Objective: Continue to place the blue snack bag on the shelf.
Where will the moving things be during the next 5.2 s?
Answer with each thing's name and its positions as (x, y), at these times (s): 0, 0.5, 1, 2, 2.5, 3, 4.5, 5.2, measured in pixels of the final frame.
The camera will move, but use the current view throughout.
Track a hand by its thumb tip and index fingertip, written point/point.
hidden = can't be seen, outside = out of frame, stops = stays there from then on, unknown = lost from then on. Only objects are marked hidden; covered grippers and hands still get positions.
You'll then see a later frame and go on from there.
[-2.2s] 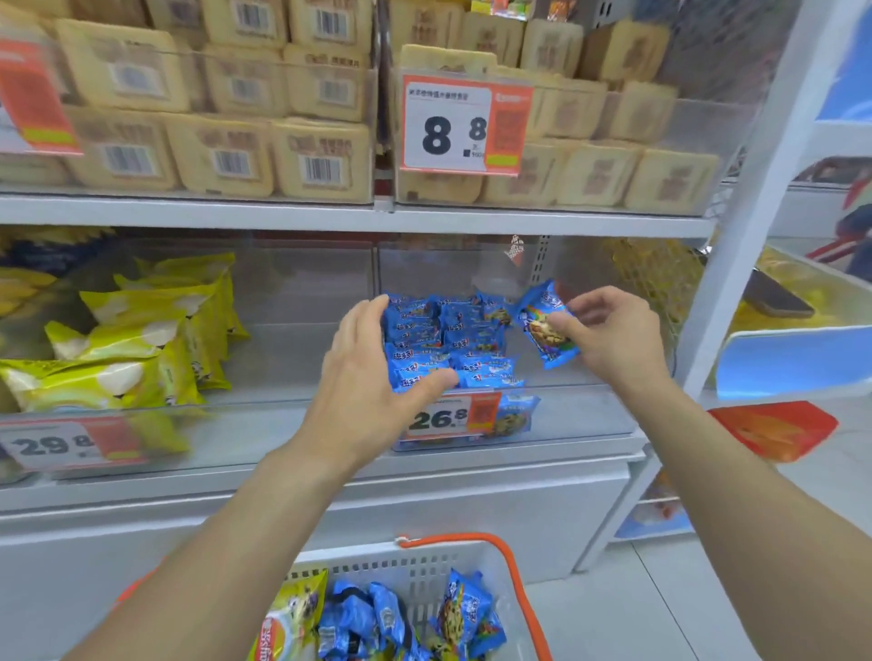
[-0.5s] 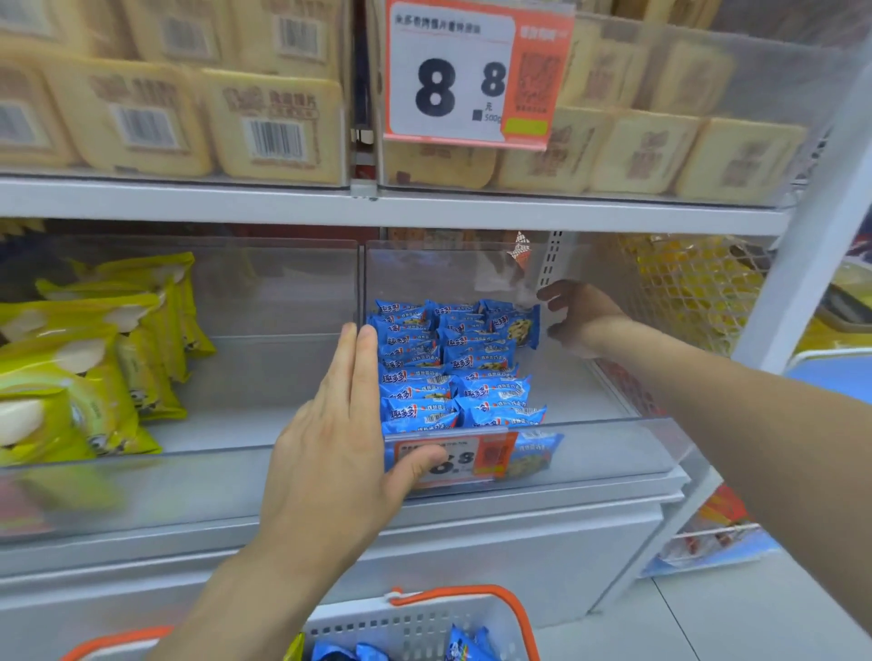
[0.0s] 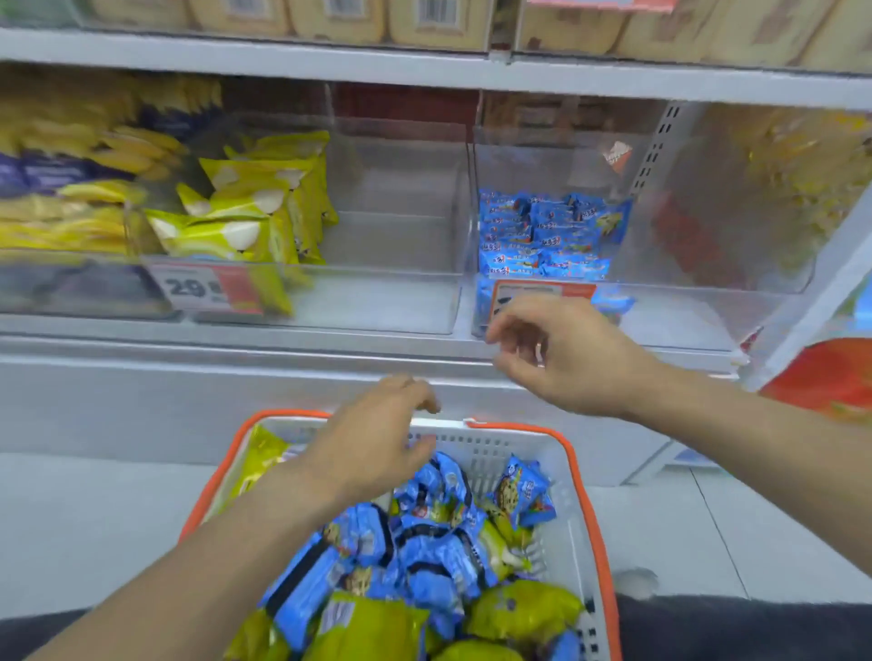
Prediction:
small blue cookie bag: hidden (369, 530) (372, 525) (508, 386) (655, 225) (609, 233) stops
left hand: (437, 434)/(437, 405) (357, 615)/(355, 536) (361, 607)/(354, 539) (500, 400)/(491, 368) (538, 307)/(488, 198) (516, 323)/(481, 221) (310, 539)/(330, 495) (310, 567)/(315, 524)
right hand: (500, 357)/(491, 346) (414, 565)/(402, 528) (390, 533)/(381, 505) (509, 401)/(507, 363) (650, 236)/(689, 210) (607, 234)/(611, 218) (398, 452)/(373, 436) (383, 534)/(343, 509)

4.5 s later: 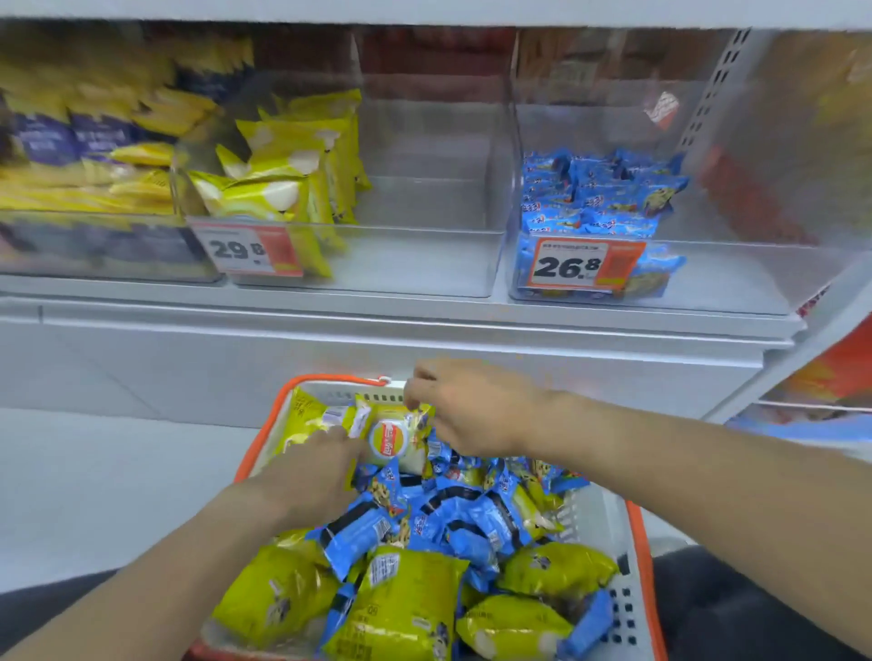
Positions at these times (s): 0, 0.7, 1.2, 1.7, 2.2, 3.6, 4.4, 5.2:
small blue cookie bag: (395, 488) (389, 486) (412, 454) (381, 420) (405, 377) (668, 191) (671, 188) (666, 194)
left hand: (352, 494)/(368, 455) (351, 521)/(354, 482) (383, 467)/(372, 419) (386, 427)/(373, 397) (383, 385)/(383, 368) (572, 260)/(504, 169) (577, 253)/(507, 167) (414, 578)/(405, 527)
right hand: (437, 413)/(412, 398) (419, 494)/(380, 469) (450, 454)/(407, 455) (393, 426)/(409, 398) (416, 377)/(404, 352) (665, 211)/(668, 185) (674, 185)/(669, 161) (450, 554)/(448, 519)

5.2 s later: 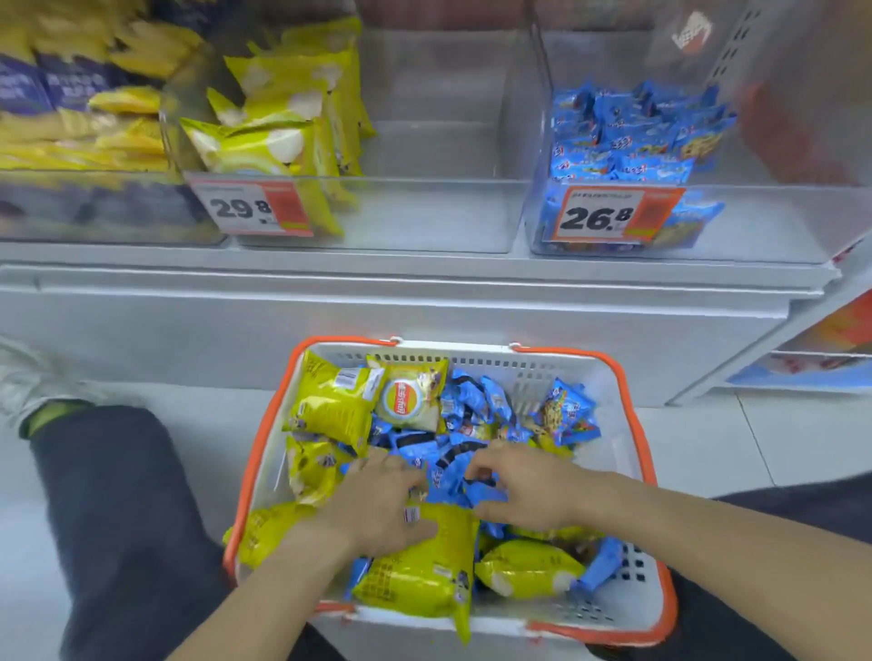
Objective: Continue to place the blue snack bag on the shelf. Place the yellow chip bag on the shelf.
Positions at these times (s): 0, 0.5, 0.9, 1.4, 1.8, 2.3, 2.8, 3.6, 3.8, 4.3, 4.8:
yellow Lay's chip bag: (422, 566) (419, 552) (429, 531) (413, 395) (418, 346) (382, 74) (403, 87) (392, 96) (390, 91) (398, 91) (398, 91)
left hand: (441, 529)/(427, 481) (444, 537)/(437, 489) (439, 477)/(436, 470) (415, 400)/(407, 383) (440, 341)/(411, 318) (345, 168)/(299, 95) (340, 163)/(305, 131) (338, 164)/(309, 137) (338, 164)/(307, 133) (367, 332)/(360, 316) (386, 528)/(376, 479)
right hand: (474, 506)/(469, 473) (456, 588)/(432, 498) (456, 552)/(452, 490) (465, 336)/(455, 402) (439, 372)/(443, 307) (406, 99)/(420, 16) (416, 80)/(418, 34) (405, 111)/(394, 38) (399, 112)/(406, 10) (393, 275)/(384, 276) (418, 523)/(395, 475)

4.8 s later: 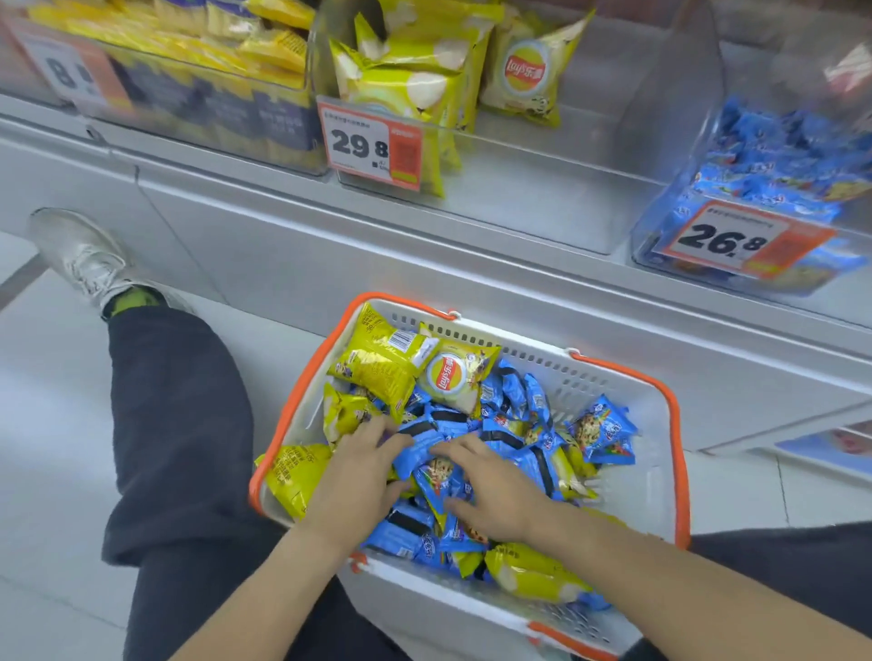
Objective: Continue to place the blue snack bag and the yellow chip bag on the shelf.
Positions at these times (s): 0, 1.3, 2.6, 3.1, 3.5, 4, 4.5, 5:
small blue cookie bag: (439, 480) outside (843, 194) (854, 198) (863, 201) stops
small blue cookie bag: hidden hidden hidden (556, 491) (514, 495) (499, 476) (530, 414) (726, 222)
left hand: (409, 495)/(409, 446) (789, 171)/(727, 85) (770, 206)/(721, 84) (599, 332)/(599, 323) (499, 503)/(502, 461) (502, 475)/(492, 475) (504, 395)/(493, 395) (660, 231)/(653, 201)
right hand: (442, 498)/(428, 447) (866, 145)/outside (866, 204)/outside (815, 198)/(808, 189) (531, 488)/(522, 455) (501, 491)/(504, 464) (532, 416)/(532, 393) (700, 237)/(733, 196)

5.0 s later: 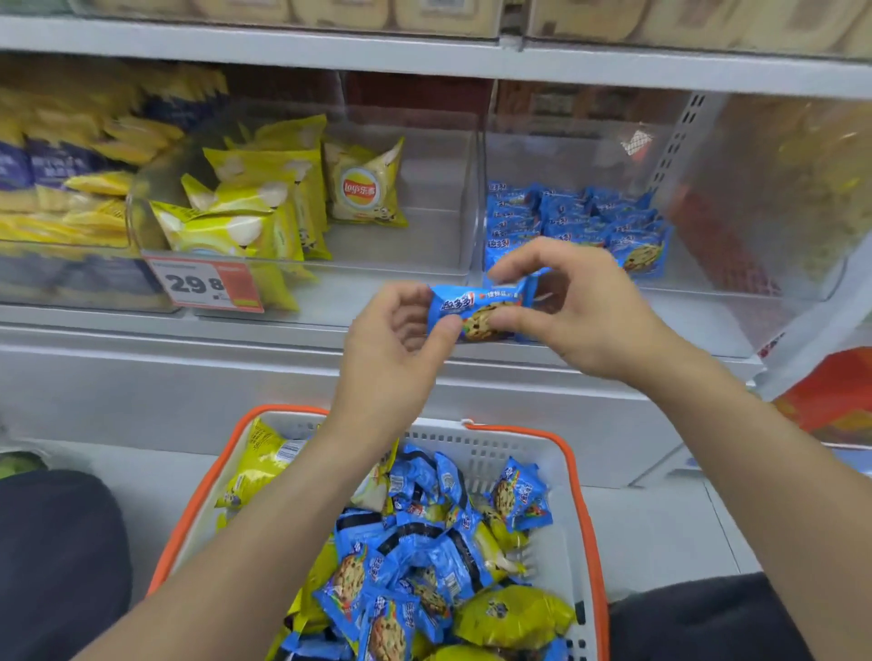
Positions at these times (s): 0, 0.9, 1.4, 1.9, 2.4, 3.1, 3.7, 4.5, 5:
small blue cookie bag: (480, 311) (650, 254) (641, 259) (644, 264) (644, 264) (644, 264) (644, 264) (644, 264) hidden
small blue cookie bag: (387, 630) (387, 630) (387, 630) (387, 630) (390, 625) (361, 587) (372, 464) (661, 200) (667, 265)
left hand: (455, 318)/(437, 297) (532, 285)/(480, 208) (531, 286)/(482, 207) (457, 368)/(464, 360) (386, 626)/(373, 590) (363, 611)/(349, 582) (366, 479)/(370, 451) (543, 279)/(486, 188) (523, 291)/(476, 206)
right hand: (485, 319)/(493, 284) (650, 258)/(659, 239) (665, 252)/(656, 242) (530, 295)/(519, 284) (394, 641)/(405, 587) (373, 601)/(378, 533) (381, 474)/(374, 429) (674, 209)/(671, 177) (681, 271)/(677, 249)

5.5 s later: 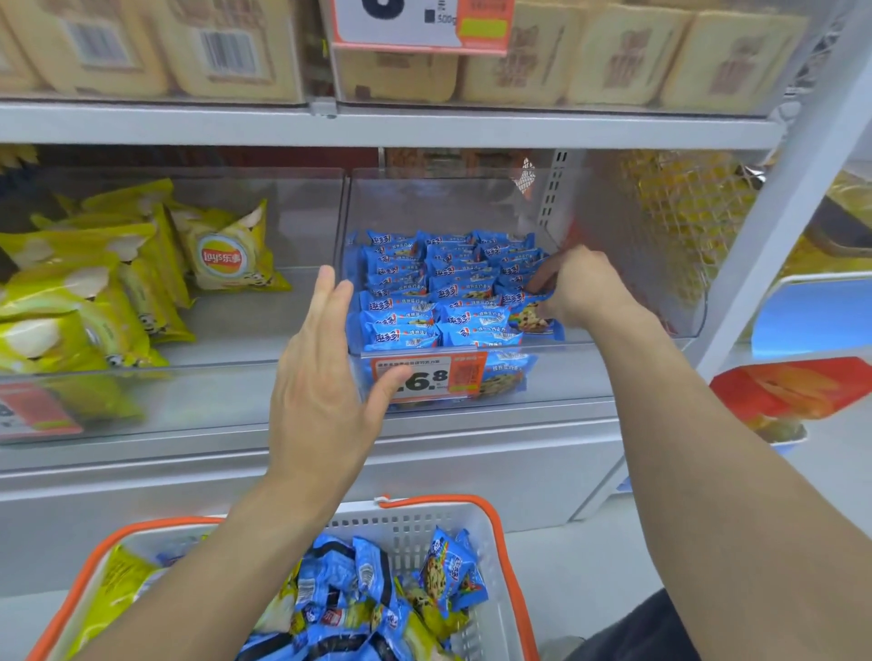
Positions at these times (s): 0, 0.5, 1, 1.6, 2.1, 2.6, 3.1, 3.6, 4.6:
small blue cookie bag: hidden hidden hidden outside outside (288, 613) (322, 540) (519, 238) (542, 316)
left hand: (401, 365)/(337, 285) (397, 365)/(338, 290) (314, 578)/(313, 549) outside outside/(272, 636) (265, 625)/(247, 607) (306, 548)/(310, 525) (385, 372)/(333, 293) (388, 385)/(357, 310)
right hand: (544, 306)/(533, 290) (553, 278)/(533, 261) (343, 522)/(331, 521) outside/(392, 617) outside/(335, 639) (258, 558)/(290, 617) (312, 543)/(304, 501) (537, 264)/(547, 228) (539, 342)/(544, 296)

